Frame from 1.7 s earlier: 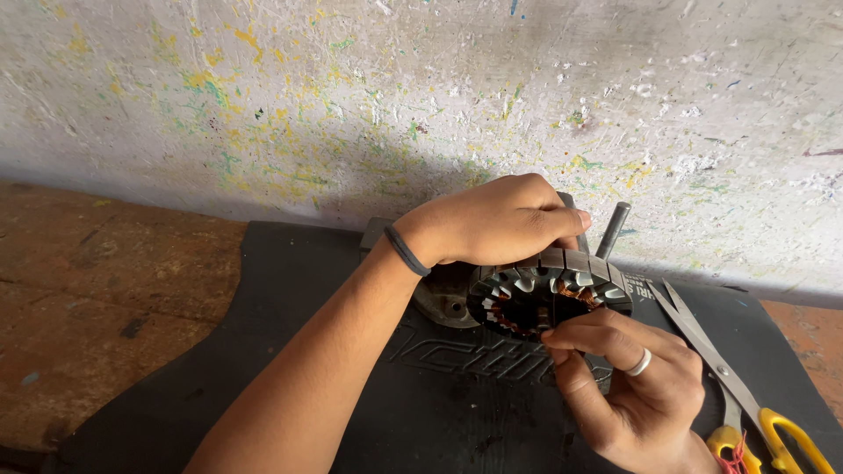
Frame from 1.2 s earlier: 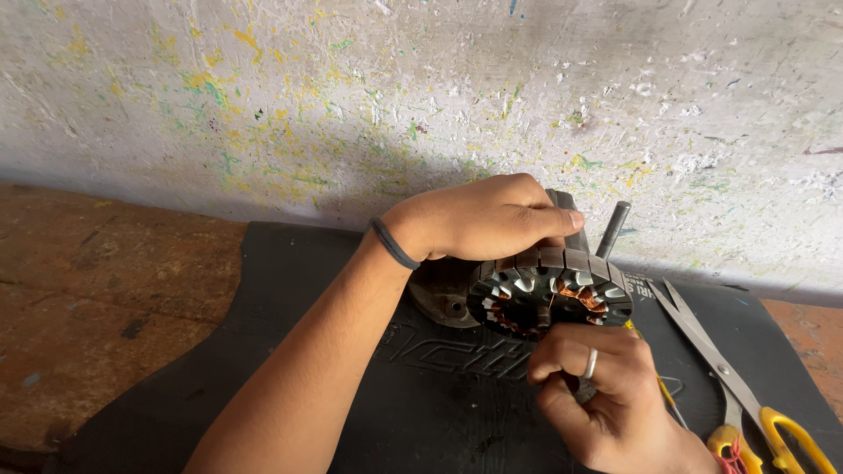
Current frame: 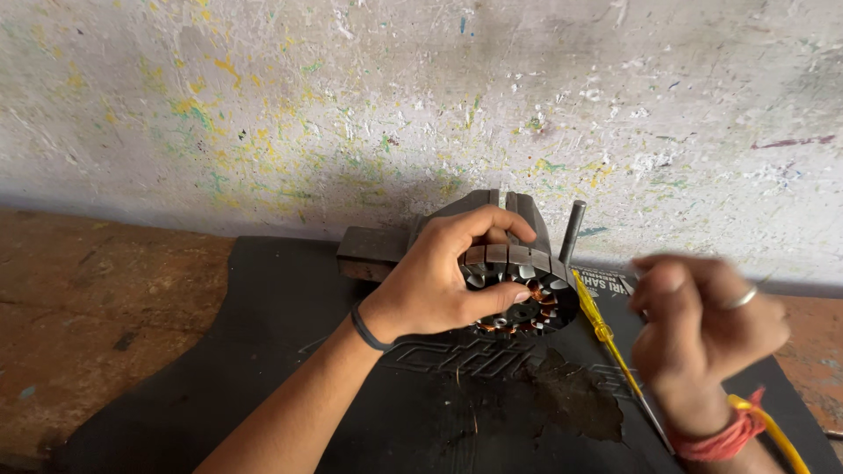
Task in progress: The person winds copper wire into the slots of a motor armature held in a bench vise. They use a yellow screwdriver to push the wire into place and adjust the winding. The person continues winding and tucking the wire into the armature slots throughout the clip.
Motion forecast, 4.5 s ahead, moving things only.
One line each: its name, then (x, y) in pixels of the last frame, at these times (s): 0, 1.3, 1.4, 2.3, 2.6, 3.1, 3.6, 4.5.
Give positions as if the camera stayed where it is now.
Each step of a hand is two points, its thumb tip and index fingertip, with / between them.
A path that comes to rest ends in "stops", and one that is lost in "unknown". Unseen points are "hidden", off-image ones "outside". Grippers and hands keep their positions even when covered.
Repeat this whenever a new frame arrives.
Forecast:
thin copper wire: (599, 279) (447, 373) (447, 373) (453, 375) (452, 370) (444, 387) (450, 383) (488, 328)
left hand: (522, 297)/(528, 243) (512, 289)/(500, 239) (509, 288)/(501, 236) (512, 287)/(492, 236) (492, 277)/(489, 223) (490, 281)/(495, 241) (482, 270)/(487, 246) (488, 271)/(488, 229)
right hand: (677, 255)/(642, 266) (591, 349)/(616, 357) (604, 303)/(613, 306) (527, 289)/(578, 245) (525, 286)/(578, 232) (531, 289)/(576, 245) (527, 310)/(549, 285) (515, 309)/(517, 295)

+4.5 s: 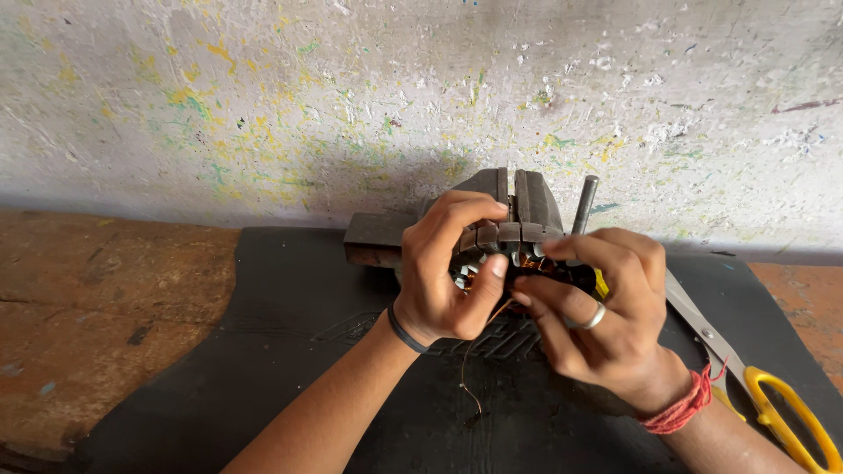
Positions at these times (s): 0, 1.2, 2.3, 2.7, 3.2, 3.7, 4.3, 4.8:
thin copper wire: (498, 313) (591, 251) (601, 251) (596, 311) (536, 281) (519, 276) (510, 277) (493, 308)
left hand: (497, 255)/(496, 212) (504, 272)/(565, 263) (542, 272)/(565, 240) (533, 284)/(552, 230) (487, 282)/(526, 207) (478, 281)/(511, 223) (469, 275)/(505, 225) (469, 227)/(493, 246)
right hand: (526, 293)/(527, 278) (631, 236)/(661, 240) (621, 243)/(646, 242) (616, 281)/(633, 281) (551, 268)/(563, 268) (519, 266)/(532, 262) (510, 280)/(513, 261) (498, 308)/(490, 303)

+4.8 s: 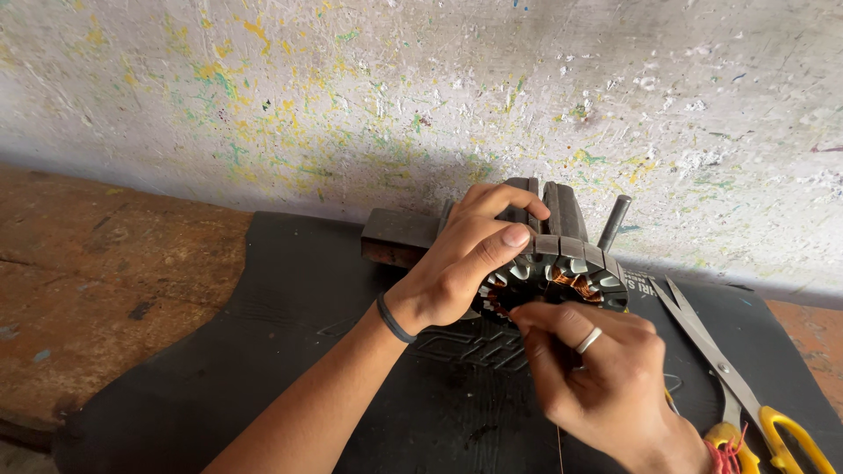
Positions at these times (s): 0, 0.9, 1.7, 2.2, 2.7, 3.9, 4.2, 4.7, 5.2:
yellow screwdriver: (634, 320) (634, 320) (709, 309) (763, 218) (729, 307) (760, 210) (739, 109) (694, 122) (673, 125)
thin copper wire: (524, 319) (656, 243) (491, 423) stops
left hand: (518, 234)/(530, 255) (558, 282)/(568, 218) (555, 285)/(547, 231) (557, 284)/(547, 231) (557, 290)/(551, 236) (557, 286)/(549, 229) (564, 284)/(549, 227) (567, 287)/(551, 230) (569, 286)/(564, 230)
right hand: (533, 320)/(526, 313) (698, 215)/(700, 234) (683, 298)/(687, 309) (820, 210)/(795, 201) (692, 290)/(745, 291) (632, 245)/(620, 236) (672, 159)/(656, 177) (632, 163)/(620, 184) (608, 172)/(604, 195)

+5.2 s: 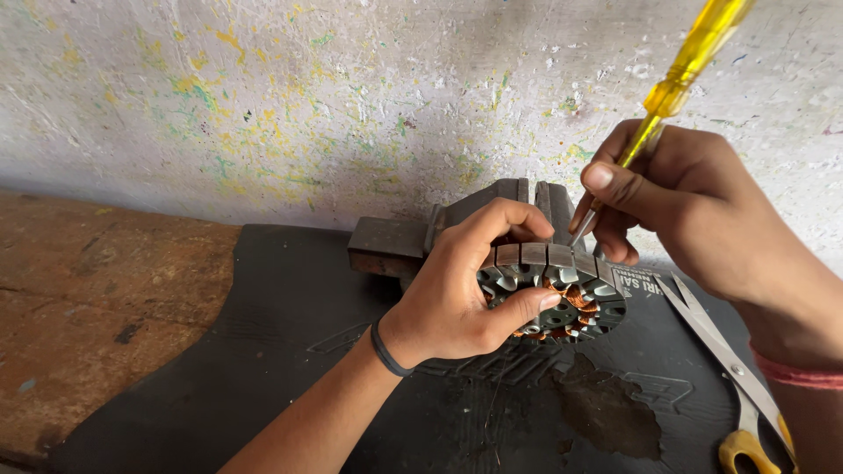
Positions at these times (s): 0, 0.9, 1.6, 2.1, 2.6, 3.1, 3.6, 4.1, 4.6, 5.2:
yellow screwdriver: (656, 118) (747, 112) (675, 258) (682, 293) (674, 337) (791, 185) (724, 407) stops
thin copper wire: (482, 445) (482, 445) (482, 445) (482, 445) (482, 445) (482, 445) (482, 445) (482, 445) (482, 445) (487, 416)
left hand: (554, 298)/(546, 237) (545, 300)/(548, 243) (534, 293)/(543, 255) (525, 298)/(542, 264) (525, 296)/(542, 262) (553, 302)/(552, 267) (552, 300)/(552, 273) (543, 281)/(547, 249) (545, 291)/(548, 257) (514, 290)/(559, 242)
right hand: (594, 170)/(592, 195) (641, 150)/(630, 181) (576, 297)/(573, 284) (587, 302)/(583, 288) (566, 339)/(581, 313) (720, 212)/(712, 217) (663, 287)/(677, 277) (567, 293)/(571, 257) (561, 301)/(574, 265) (564, 341)/(512, 308)

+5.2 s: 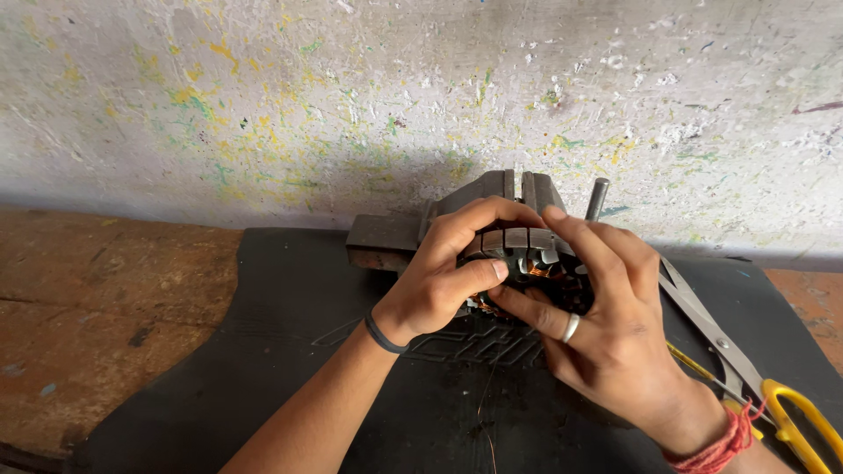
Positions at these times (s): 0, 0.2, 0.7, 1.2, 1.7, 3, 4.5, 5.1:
thin copper wire: (483, 395) (510, 375) (586, 319) (635, 270) (648, 328) (577, 261) (522, 317) (522, 318)
left hand: (498, 271)/(538, 224) (495, 275)/(539, 225) (538, 284)/(540, 231) (540, 278)/(554, 266) (539, 278)/(567, 279) (539, 272)/(596, 235) (491, 269)/(523, 234) (512, 251)/(522, 237)
right hand: (550, 318)/(498, 288) (557, 312)/(510, 281) (596, 298)/(593, 307) (657, 271)/(668, 259) (668, 307)/(633, 285) (585, 262)/(599, 255) (534, 353)/(511, 342) (519, 394)/(513, 395)

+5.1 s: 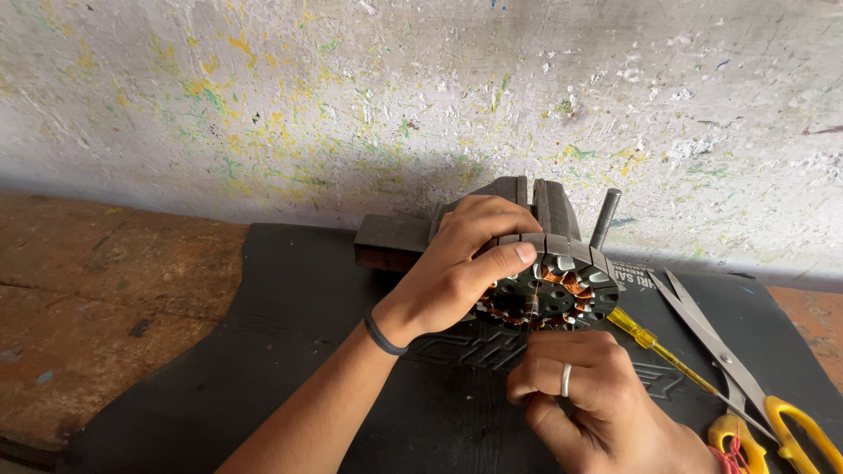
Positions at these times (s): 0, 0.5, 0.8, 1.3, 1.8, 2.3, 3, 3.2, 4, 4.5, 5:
thin copper wire: (531, 323) (524, 333) (520, 341) (517, 346) (511, 351) (535, 416) (646, 268) (647, 267) (624, 281) (579, 273) (561, 304)
left hand: (528, 255)/(536, 242) (547, 288)/(538, 241) (549, 289)/(553, 244) (548, 285)/(559, 229) (524, 269)/(555, 232) (552, 293)/(561, 238) (557, 287)/(561, 231) (552, 281)/(565, 224) (553, 281)/(599, 255) (519, 298)/(597, 224) (516, 294)/(560, 235)
right hand: (529, 398)/(524, 399) (523, 410)/(523, 414) (507, 444)/(520, 447) (495, 447)/(464, 430) (548, 325)/(526, 289) (533, 404)/(558, 405) (708, 263)/(719, 265) (704, 257)/(722, 252) (676, 296)/(702, 287) (579, 286)/(591, 274) (562, 305)/(575, 297)

